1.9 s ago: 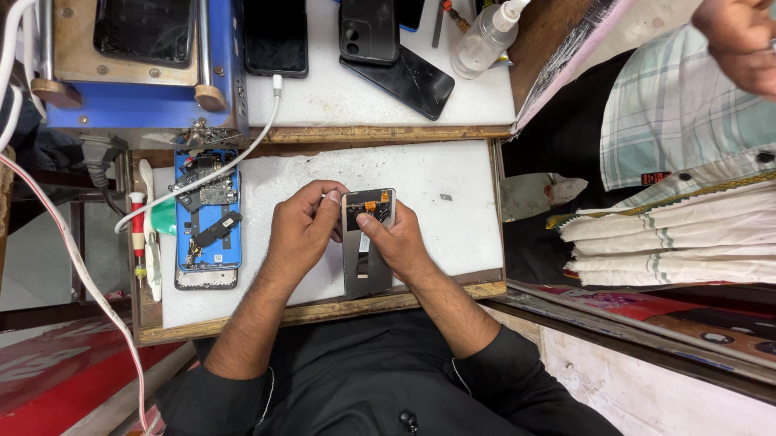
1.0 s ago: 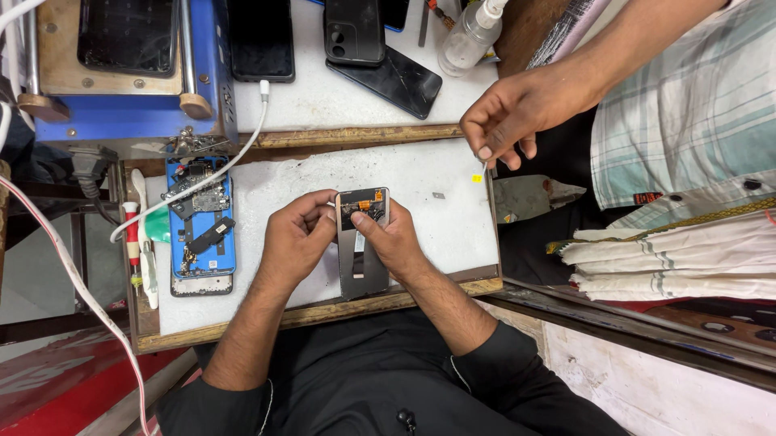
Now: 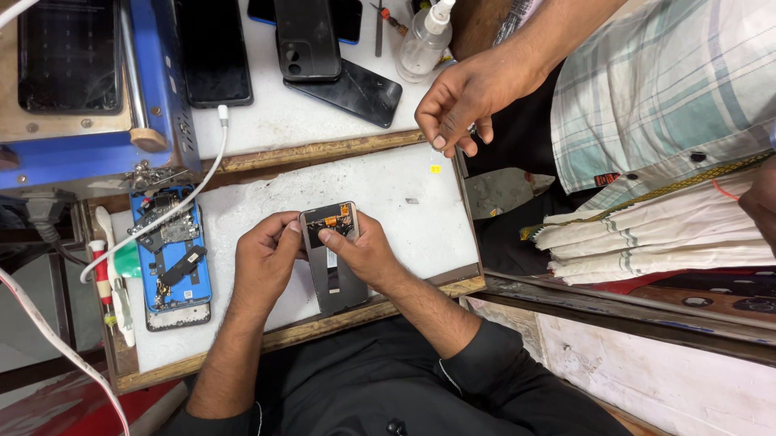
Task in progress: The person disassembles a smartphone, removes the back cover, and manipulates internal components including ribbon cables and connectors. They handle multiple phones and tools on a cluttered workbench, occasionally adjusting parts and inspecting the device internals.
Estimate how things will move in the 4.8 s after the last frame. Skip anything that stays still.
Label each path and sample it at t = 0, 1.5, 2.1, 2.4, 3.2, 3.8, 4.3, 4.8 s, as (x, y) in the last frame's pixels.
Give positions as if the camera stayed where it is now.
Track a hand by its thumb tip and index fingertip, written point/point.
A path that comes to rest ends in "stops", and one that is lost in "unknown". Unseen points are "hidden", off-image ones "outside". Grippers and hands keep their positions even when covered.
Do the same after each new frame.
left hand: (298, 226)/(308, 219) (301, 231)/(311, 223) (301, 231)/(311, 223) (305, 242)/(309, 218) (302, 235)/(313, 223) (302, 236)/(313, 225) (301, 240)/(313, 227) (303, 246)/(312, 227)

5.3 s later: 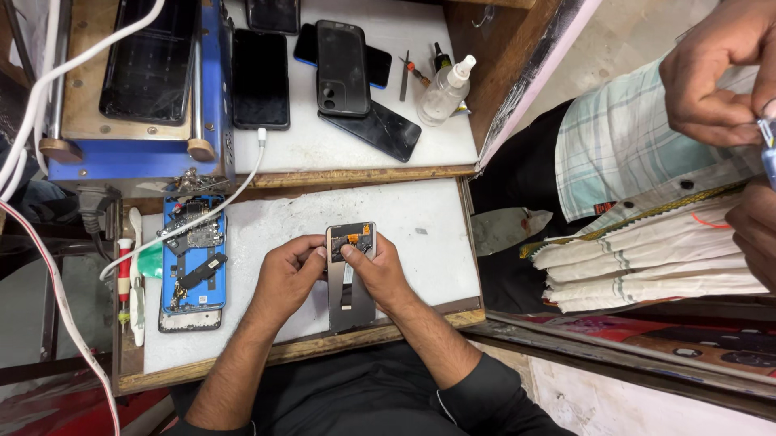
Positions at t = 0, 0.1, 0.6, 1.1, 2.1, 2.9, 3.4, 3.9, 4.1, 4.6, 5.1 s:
phone display panel with ribbon cable: (352, 276) (351, 274) (353, 277) (353, 276) (353, 276) (353, 273) (355, 273) (355, 273) (361, 267) (364, 256) (363, 254)
left hand: (323, 252)/(333, 242) (325, 259)/(333, 241) (328, 258)/(336, 243) (326, 257)/(335, 244) (326, 264)/(332, 247) (326, 258)/(329, 263) (334, 266)/(334, 273) (333, 281)/(335, 294) (338, 309)/(334, 318) (338, 291)/(338, 302) (341, 283)/(348, 284)
right hand: (345, 246)/(341, 241) (345, 245)/(341, 239) (348, 247)/(343, 240) (348, 247)/(343, 238) (348, 245)/(345, 237) (348, 242)/(343, 238) (350, 241)/(345, 234) (352, 242)/(347, 234) (359, 231)/(355, 217) (364, 223)/(358, 218) (367, 221)/(363, 214)

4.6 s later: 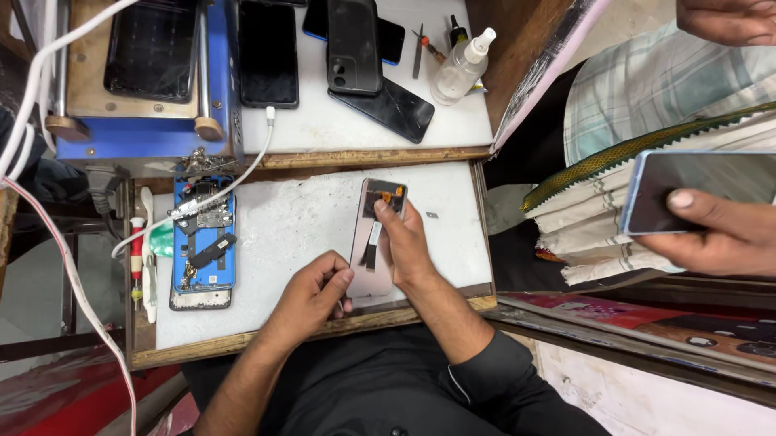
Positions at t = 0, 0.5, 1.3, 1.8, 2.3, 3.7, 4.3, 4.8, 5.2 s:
left hand: (350, 273)/(350, 285) (353, 266)/(359, 267) (348, 281)/(358, 258) (342, 273)/(338, 270) (334, 284)/(330, 285) (331, 286)/(327, 286) (335, 286)/(331, 281) (328, 288)/(327, 286) (337, 276)/(347, 273)

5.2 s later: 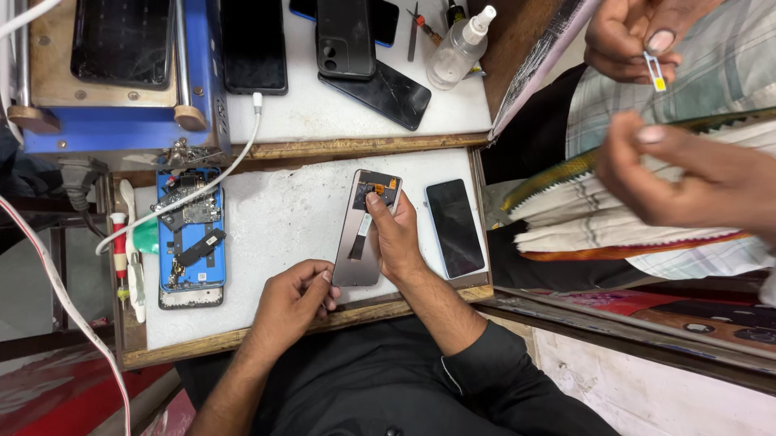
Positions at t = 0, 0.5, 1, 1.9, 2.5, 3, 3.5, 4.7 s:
left hand: (328, 275)/(339, 271) (331, 272)/(342, 273) (330, 283)/(341, 273) (330, 275)/(343, 268) (333, 279)/(345, 269) (331, 273)/(339, 277) (329, 269)/(339, 265) (326, 269)/(322, 270)

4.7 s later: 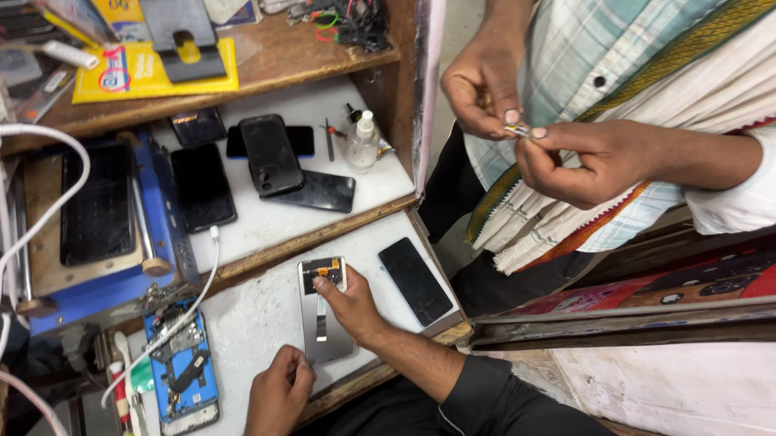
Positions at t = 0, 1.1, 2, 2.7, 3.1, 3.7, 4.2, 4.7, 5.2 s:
phone display panel with ribbon cable: (325, 310) (329, 309) (335, 288) (330, 282) (327, 291) stops
left hand: (305, 365)/(303, 367) (304, 372)/(304, 367) (293, 362)/(292, 366) (296, 337)/(299, 332) (292, 338)/(295, 330) (286, 339)/(293, 332) (296, 344)/(297, 337) (289, 342)/(300, 337) (290, 343)/(301, 338)
right hand: (319, 282)/(316, 279) (327, 282)/(324, 276) (331, 278)/(314, 271) (332, 274)/(314, 267) (326, 279)/(326, 253) (323, 285)/(320, 259) stops

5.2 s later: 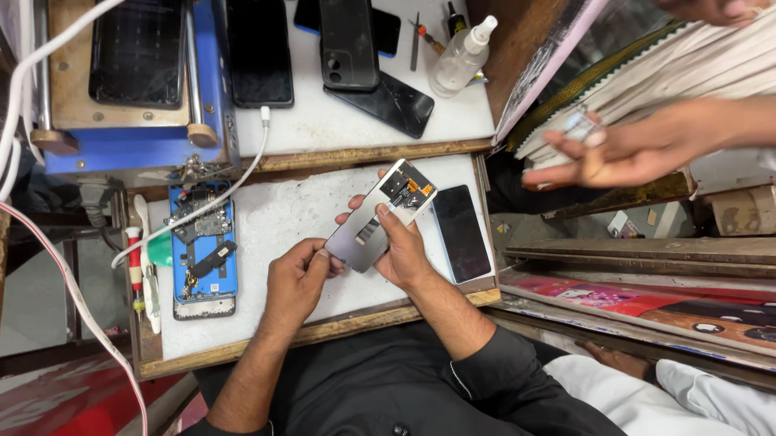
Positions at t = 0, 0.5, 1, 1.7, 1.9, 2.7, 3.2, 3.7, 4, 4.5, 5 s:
left hand: (325, 252)/(336, 249) (331, 259)/(336, 251) (327, 256)/(336, 253) (325, 254)/(337, 257) (333, 261)/(340, 259) (327, 256)/(339, 262) (331, 262)/(339, 257) (329, 258)/(337, 260) (333, 265)/(340, 258) (333, 265)/(328, 263) (300, 258)/(300, 265)
right hand: (381, 204)/(379, 173) (382, 207)/(377, 176) (383, 207)/(378, 174) (382, 206)/(379, 175) (382, 205)/(379, 174) (382, 207)/(378, 176) (382, 207)/(378, 176) (379, 209)/(373, 178) (380, 208)/(375, 178) (372, 217)/(361, 188) (386, 208)/(376, 179)

